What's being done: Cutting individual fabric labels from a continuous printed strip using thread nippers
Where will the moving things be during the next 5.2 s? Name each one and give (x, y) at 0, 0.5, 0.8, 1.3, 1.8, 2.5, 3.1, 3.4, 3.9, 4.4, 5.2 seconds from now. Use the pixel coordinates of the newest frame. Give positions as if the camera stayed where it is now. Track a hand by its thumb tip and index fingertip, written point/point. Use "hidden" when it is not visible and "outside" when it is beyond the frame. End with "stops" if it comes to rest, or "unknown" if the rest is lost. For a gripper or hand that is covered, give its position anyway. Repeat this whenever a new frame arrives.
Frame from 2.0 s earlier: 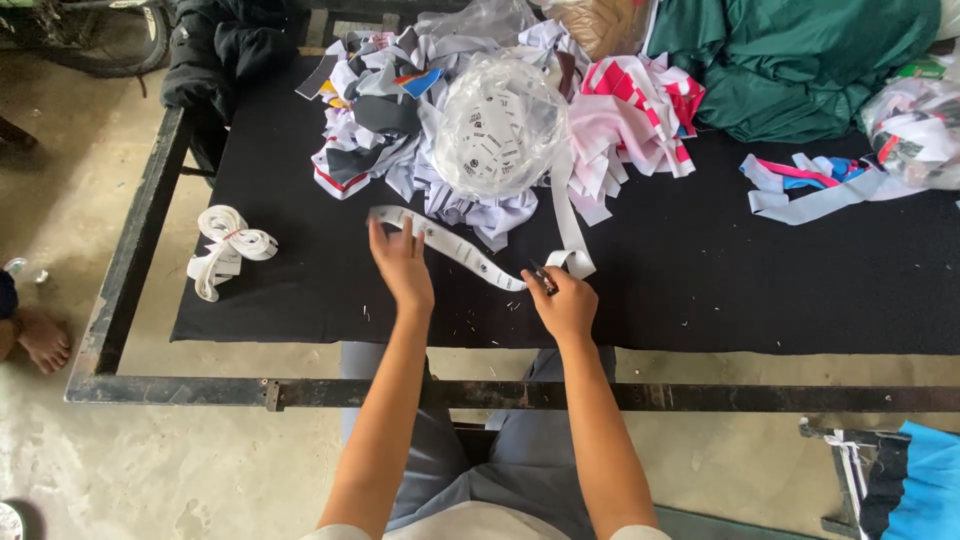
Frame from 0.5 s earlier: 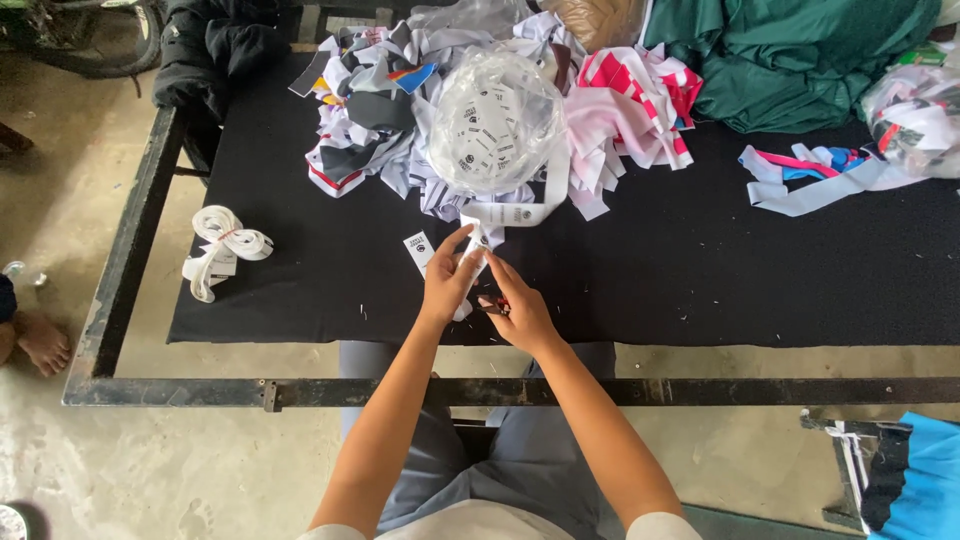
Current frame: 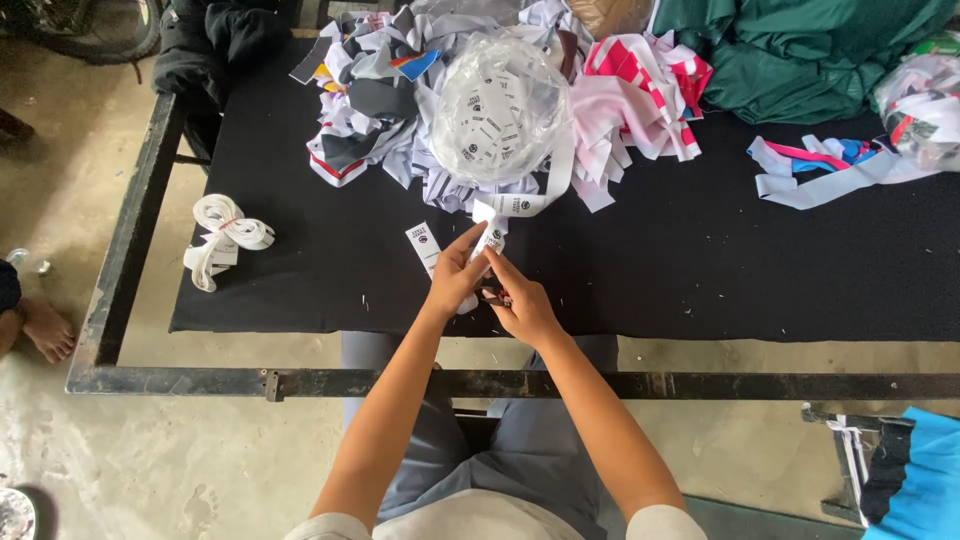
white printed label strip: (492, 222) (515, 243) (538, 243) (534, 244) (529, 250) (523, 249) (521, 250) (531, 253) stops
red and black thread nippers: (495, 295) (535, 273) (588, 267) (554, 273) (521, 280) (530, 281) (529, 252) (535, 256) (532, 275) stops
left hand: (488, 254)/(486, 226) (492, 258)/(489, 230) (477, 249)/(472, 223) (471, 247)/(472, 217) (472, 243)/(482, 217) (482, 243)/(470, 225) (481, 242)/(478, 223) (507, 269)/(505, 240) (499, 268)/(497, 233) (504, 277)/(505, 242) (512, 288)/(518, 252)
right hand: (487, 292)/(485, 249) (521, 266)/(538, 230) (579, 251)/(613, 229) (544, 256)/(566, 229) (499, 274)/(505, 269) (505, 271)/(515, 255) (539, 254)/(532, 242) (542, 250)/(541, 270) (535, 252)/(537, 281) (540, 251)/(548, 292) (538, 253)/(543, 293)

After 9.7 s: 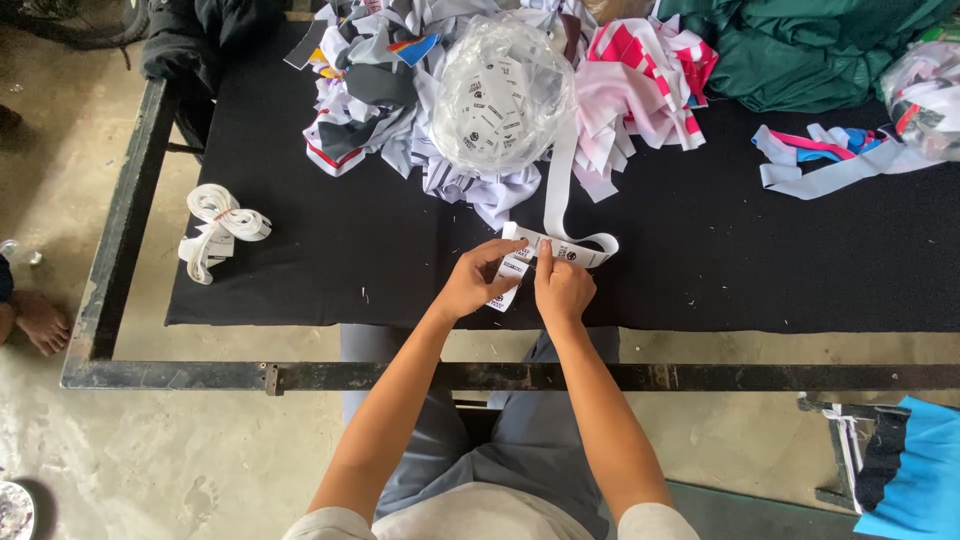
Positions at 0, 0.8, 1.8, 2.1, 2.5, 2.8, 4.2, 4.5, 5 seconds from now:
white printed label strip: (535, 245) (536, 245) (549, 245) (549, 244) (549, 246) (518, 245) (539, 245) (526, 240) (508, 231)
red and black thread nippers: hidden hidden (519, 285) (526, 282) (526, 281) hidden (615, 213) (609, 229) (609, 229)
short white fabric label piece: hidden hidden (506, 262) (510, 262) (508, 261) (514, 226) (502, 100) stops
left hand: (518, 281)/(526, 244) (519, 284)/(528, 245) (514, 272)/(504, 233) (513, 266)/(509, 238) (506, 259)/(508, 248) (497, 247)/(497, 239) (492, 248)/(488, 230) (462, 232)/(463, 214) (497, 243)/(497, 222)
right hand: (543, 243)/(546, 285) (541, 244)/(542, 281) (513, 264)/(513, 258) (524, 258)/(524, 254) (524, 258)/(526, 257) (523, 220)/(527, 215) (605, 216)/(621, 206) (555, 239)/(567, 233) (503, 261)/(501, 266)

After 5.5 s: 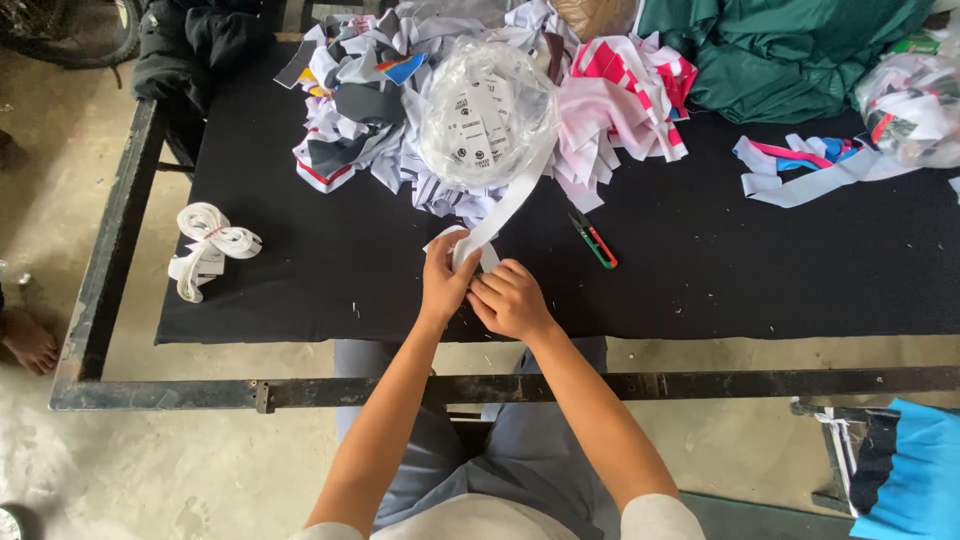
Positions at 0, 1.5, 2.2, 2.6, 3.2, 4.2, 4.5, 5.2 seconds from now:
white printed label strip: (474, 245) (496, 251) (499, 250) (489, 249) (488, 239) (530, 236) (525, 227) (499, 231)
left hand: (479, 250)/(467, 232) (487, 260)/(490, 259) (483, 257)/(479, 237) (471, 250)/(466, 228) (476, 256)/(449, 210) (453, 240)/(451, 224) (420, 232)/(414, 216) (393, 220)/(390, 218)
right hand: (467, 291)/(467, 287) (495, 272)/(508, 229) (490, 277)/(515, 226) (473, 285)/(486, 238) (467, 293)/(466, 244) (571, 242)/(612, 214) (582, 242)/(634, 218) (557, 242)/(561, 223)

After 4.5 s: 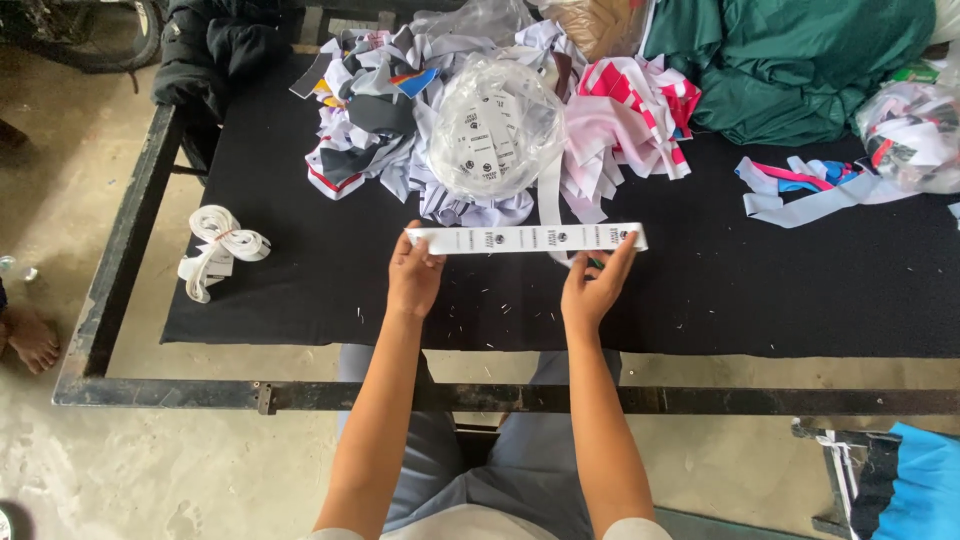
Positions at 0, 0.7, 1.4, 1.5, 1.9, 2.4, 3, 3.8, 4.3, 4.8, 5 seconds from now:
white printed label strip: (528, 239) (502, 242) (496, 269) (493, 265) (494, 265) (494, 264) (497, 252) (554, 245) (524, 234) (490, 251) (494, 239)
left hand: (424, 240)/(420, 224) (399, 228)/(396, 226) (489, 264)/(487, 258) (487, 264)/(483, 259) (475, 252)/(473, 256) (471, 249)/(475, 261) (484, 265)/(483, 271) (472, 257)/(463, 231) (441, 252)/(448, 257) (453, 251)/(456, 252) (473, 253)/(475, 254)
right hand: (583, 255)/(634, 233) (559, 254)/(563, 236) (490, 296)/(489, 254) (486, 300)/(482, 253) (489, 296)/(490, 250) (485, 302)/(484, 253) (479, 305)/(480, 258) (506, 284)/(519, 237) (554, 263)/(609, 226) (475, 309)/(466, 262) (496, 290)/(518, 241)

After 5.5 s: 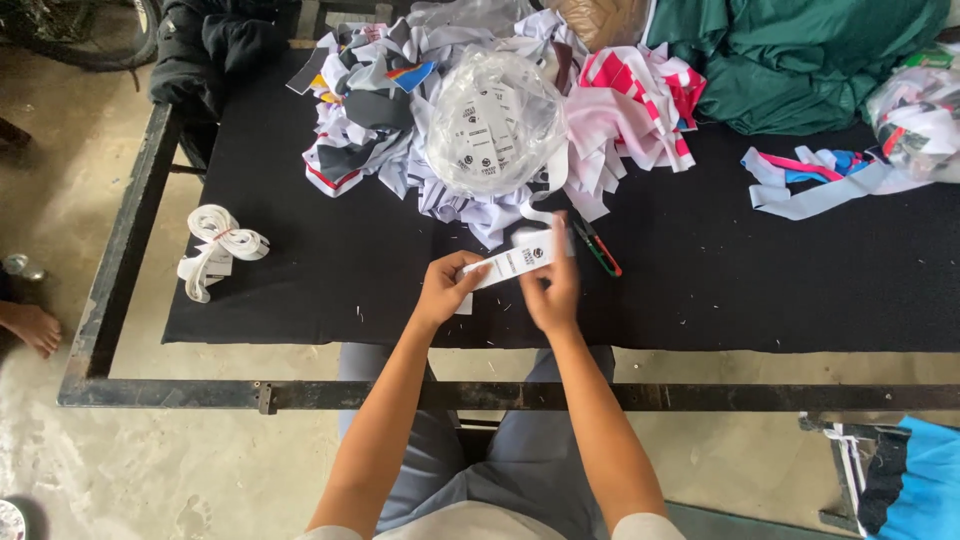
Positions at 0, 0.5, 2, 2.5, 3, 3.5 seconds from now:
white printed label strip: (519, 258) (519, 238) (492, 254) (492, 249) (496, 243) (519, 237)
red and black thread nippers: (598, 249) hidden (588, 261) (501, 287) (515, 279) (556, 275)
left hand: (487, 267)/(488, 269) (392, 237)/(397, 256) (459, 253)/(432, 212) (483, 270)/(471, 220) (490, 269)/(487, 240) (476, 254)/(472, 247)
right hand: (525, 265)/(560, 218) (586, 254)/(632, 225) (575, 246)/(589, 246) (496, 281)/(486, 265) (511, 271)/(507, 243) (554, 257)/(574, 224)

